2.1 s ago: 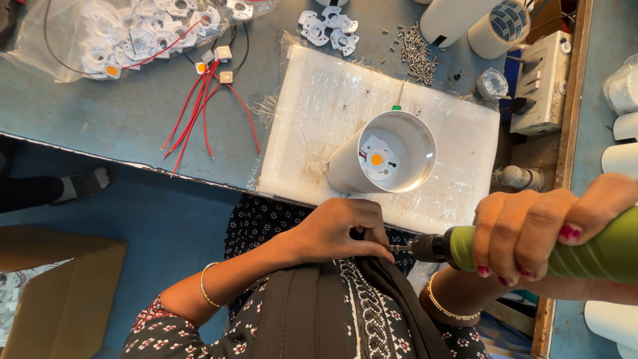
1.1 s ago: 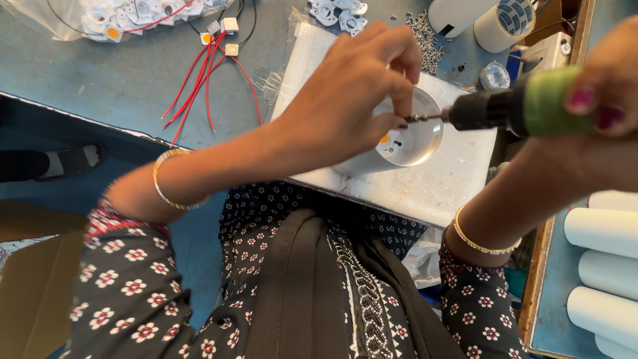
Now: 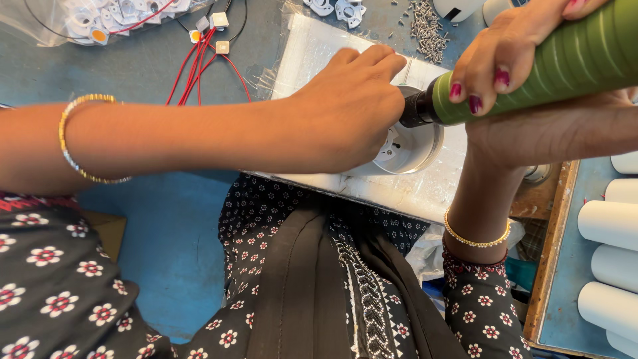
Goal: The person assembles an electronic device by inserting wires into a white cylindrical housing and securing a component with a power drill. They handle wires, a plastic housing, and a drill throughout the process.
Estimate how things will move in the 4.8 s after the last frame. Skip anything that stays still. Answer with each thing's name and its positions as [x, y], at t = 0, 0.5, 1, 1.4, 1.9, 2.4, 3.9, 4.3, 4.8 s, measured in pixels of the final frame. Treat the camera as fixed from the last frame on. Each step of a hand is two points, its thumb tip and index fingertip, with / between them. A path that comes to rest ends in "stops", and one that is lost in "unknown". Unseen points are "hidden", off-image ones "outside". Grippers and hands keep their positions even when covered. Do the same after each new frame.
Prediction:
green and black power drill: [528, 75] [520, 78] [547, 87] [548, 95] [542, 141] [538, 143] [537, 138] [538, 139] [537, 124]
white cylindrical housing: [399, 146] [393, 137] [401, 137] [405, 142] [401, 163] [394, 165] [399, 172] stops
left hand: [371, 130]/[380, 117] [414, 189]/[380, 107] [383, 182]/[396, 76] [400, 189]/[395, 84] [372, 203]/[413, 99] [389, 159]/[387, 144] [373, 151]/[396, 143] [375, 156]/[401, 148] [382, 152]/[402, 154]
right hand: outside/[560, 27] outside/[541, 46] outside/[577, 46] outside/[604, 49] outside/[610, 90] outside/[604, 94] outside/[600, 80] outside/[605, 59] outside/[576, 81]

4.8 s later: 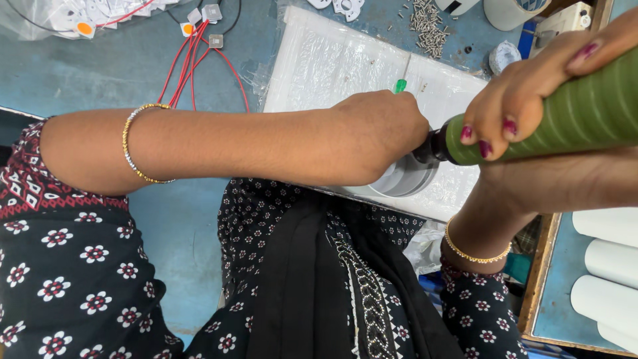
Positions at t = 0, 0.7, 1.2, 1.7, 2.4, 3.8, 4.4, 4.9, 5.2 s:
green and black power drill: [533, 123] [539, 118] [548, 182] [542, 191] [555, 156] [526, 161] [520, 184] [511, 177] [513, 181]
white cylindrical housing: [399, 170] [405, 165] [396, 162] [392, 166] [394, 154] [383, 166] [389, 183] [391, 186] [393, 189]
left hand: [378, 149]/[398, 151] [386, 150]/[391, 135] [357, 157]/[376, 137] [350, 161]/[369, 140] [370, 159]/[378, 124] [367, 167]/[381, 148] [362, 166]/[380, 159] [367, 166]/[388, 163] [373, 166]/[391, 163]
right hand: outside/[573, 80] outside/[596, 72] [609, 161]/[600, 169] [613, 170]/[606, 179] outside/[633, 161] [621, 157]/[616, 173] [595, 198]/[599, 207] [566, 182]/[588, 195] [568, 192]/[587, 203]

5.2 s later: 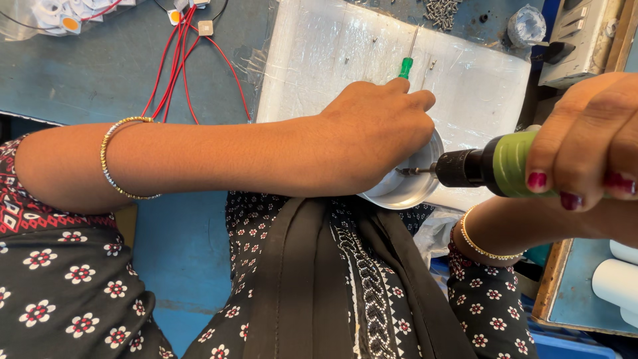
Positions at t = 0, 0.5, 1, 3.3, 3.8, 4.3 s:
white cylindrical housing: [402, 176] [405, 177] [409, 182] [424, 170] stops
left hand: [380, 151]/[399, 147] [383, 151]/[402, 142] [380, 158]/[398, 146] [443, 124]/[449, 125] [440, 120]/[444, 131] [423, 119]/[428, 119]
right hand: [596, 176]/[618, 188] [591, 156]/[610, 173] [578, 170]/[582, 172] unknown

